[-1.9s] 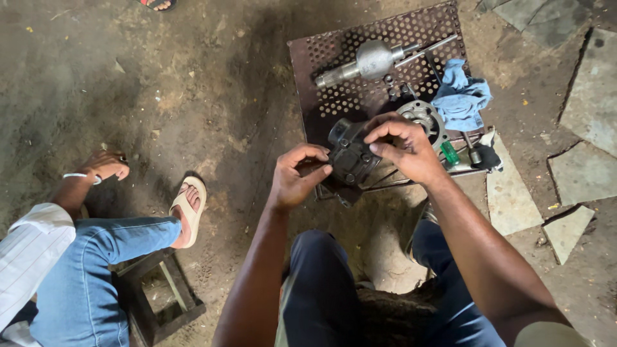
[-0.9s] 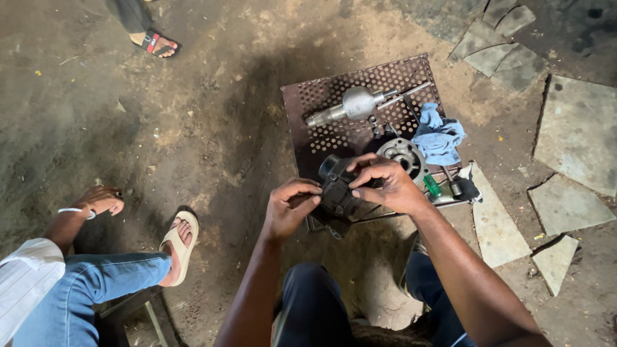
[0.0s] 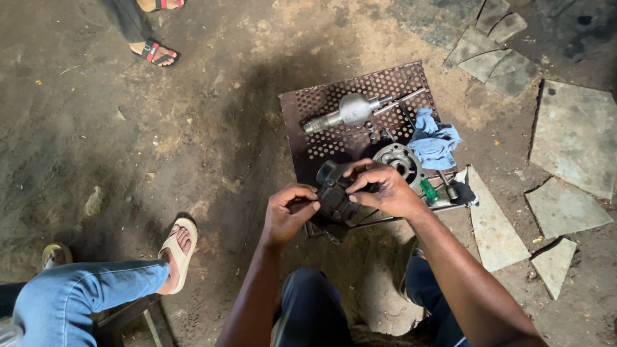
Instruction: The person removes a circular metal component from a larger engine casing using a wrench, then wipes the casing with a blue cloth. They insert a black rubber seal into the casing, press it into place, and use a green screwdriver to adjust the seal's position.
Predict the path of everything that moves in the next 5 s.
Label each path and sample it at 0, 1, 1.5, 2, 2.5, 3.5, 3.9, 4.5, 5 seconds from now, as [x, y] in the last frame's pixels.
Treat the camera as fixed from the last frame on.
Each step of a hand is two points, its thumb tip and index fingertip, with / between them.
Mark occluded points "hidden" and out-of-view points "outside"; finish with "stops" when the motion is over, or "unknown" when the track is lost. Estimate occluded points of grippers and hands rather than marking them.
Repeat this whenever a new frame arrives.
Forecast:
left hand: [317, 205]/[315, 197] [314, 205]/[314, 196] [314, 205]/[316, 198] [315, 205]/[313, 200] [331, 213]/[319, 189] [343, 214]/[329, 175] stops

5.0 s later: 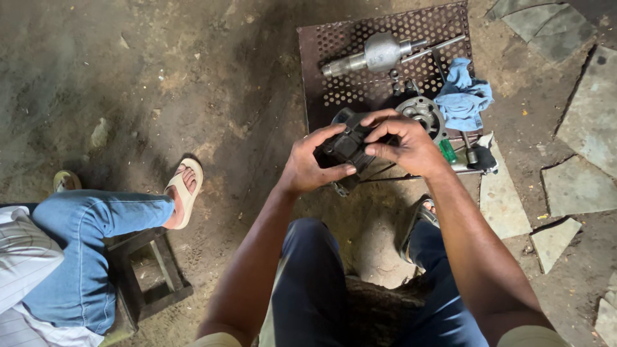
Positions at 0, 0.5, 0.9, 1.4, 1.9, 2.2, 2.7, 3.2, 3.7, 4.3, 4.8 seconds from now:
left hand: [352, 171]/[343, 127] [351, 171]/[342, 128] [349, 171]/[340, 128] [350, 172]/[341, 127] [336, 168]/[341, 125] stops
right hand: [368, 151]/[368, 141] [368, 150]/[369, 141] [367, 149]/[369, 141] [366, 149]/[366, 139] [350, 174]/[351, 158] [351, 175]/[350, 159] [352, 174]/[347, 157] [350, 175]/[350, 161] [351, 175]/[344, 159] [352, 175]/[345, 159] [349, 176]/[350, 160]

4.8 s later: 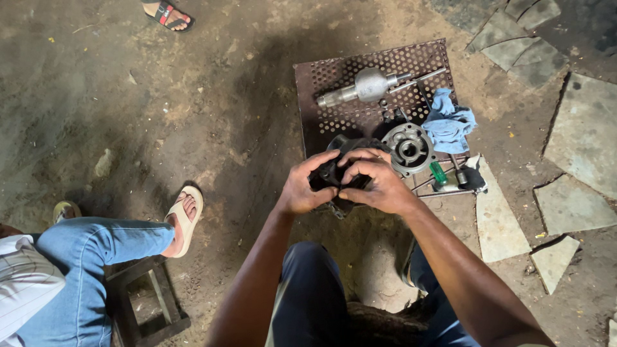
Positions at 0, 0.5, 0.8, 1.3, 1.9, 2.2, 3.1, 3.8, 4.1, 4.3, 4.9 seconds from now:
left hand: [332, 193]/[336, 153] [332, 193]/[336, 153] [333, 193]/[336, 153] [333, 193]/[337, 152] [333, 193]/[337, 152] [333, 193]/[336, 153] [332, 192]/[336, 153] [332, 187]/[334, 154] [330, 173]/[324, 165] [331, 174]/[326, 170] [333, 176]/[329, 171]
right hand: [346, 198]/[346, 183] [346, 197]/[343, 185] [347, 196]/[342, 186] [347, 197]/[345, 182] [347, 197]/[346, 184] [347, 196]/[347, 185] [347, 196]/[344, 185] [367, 160]/[366, 149] [357, 151]/[356, 142] [346, 156]/[344, 148] [347, 159]/[347, 153]

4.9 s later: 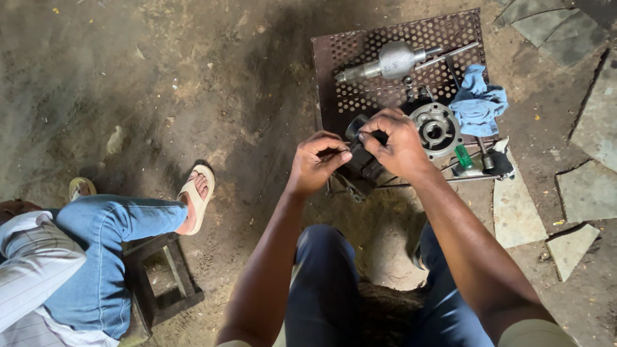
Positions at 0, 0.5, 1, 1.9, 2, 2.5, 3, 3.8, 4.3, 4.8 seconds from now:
dark metal engine casing: [363, 156] [365, 152] [371, 151] [386, 156] [386, 155] [396, 146] [399, 136] [388, 144] [397, 143] [394, 143]
left hand: [348, 155]/[345, 150] [360, 169]/[355, 159] [363, 175]/[361, 163] [371, 194]/[315, 148] [370, 193]/[315, 150] [365, 188]/[324, 140] [351, 171]/[320, 113] [362, 128]/[348, 110] [395, 120]/[379, 109] [400, 118]/[376, 107]
right hand: [364, 138]/[365, 131] [385, 149]/[384, 140] [380, 154]/[384, 145] [399, 142]/[386, 112] [399, 143]/[384, 114] [398, 140]/[390, 110] [399, 137]/[400, 111] [395, 171]/[403, 158] [394, 175]/[408, 171] [396, 173]/[410, 172]

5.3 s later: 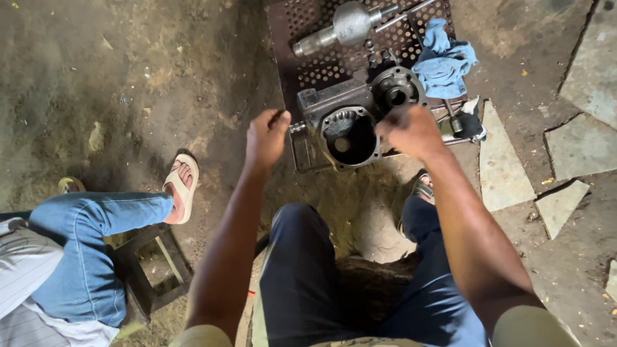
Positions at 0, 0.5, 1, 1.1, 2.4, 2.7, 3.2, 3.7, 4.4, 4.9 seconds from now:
left hand: [285, 114]/[283, 116] [296, 126]/[298, 132] [299, 128]/[299, 128] [298, 127]/[297, 129] [296, 132]/[293, 130] [292, 122]/[287, 143] [295, 130]/[294, 136] [293, 126]/[292, 141] [294, 133]/[291, 133] [289, 127]/[289, 128]
right hand: [379, 130]/[385, 124] [382, 108]/[380, 96] [373, 117]/[377, 104] [374, 113]/[379, 101] [378, 120]/[377, 104] [379, 121]/[379, 105] [381, 124]/[378, 103] [380, 125]/[379, 103] [380, 123]/[379, 101] [384, 114]/[379, 100]

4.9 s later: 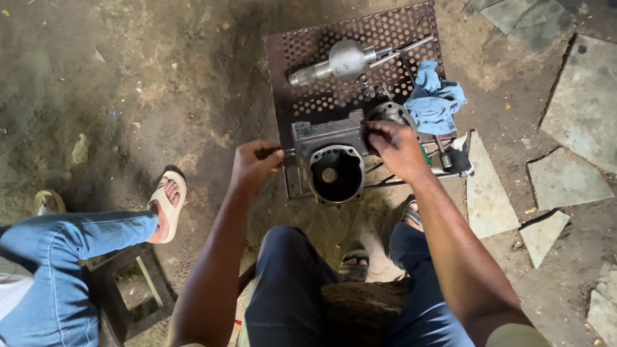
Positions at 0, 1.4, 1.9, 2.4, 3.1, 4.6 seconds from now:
blue cloth: [434, 101] [434, 101] [434, 101] [434, 101] [434, 101] [314, 157]
left hand: [279, 149]/[279, 150] [285, 152]/[284, 158] [284, 153]/[283, 154] [283, 154]/[281, 156] [279, 143]/[274, 159] [305, 155]/[307, 136]
right hand: [372, 139]/[367, 125] [370, 138]/[368, 127] [371, 139]/[367, 127] [370, 140]/[367, 128] [386, 129]/[386, 112] [402, 145]/[399, 121]

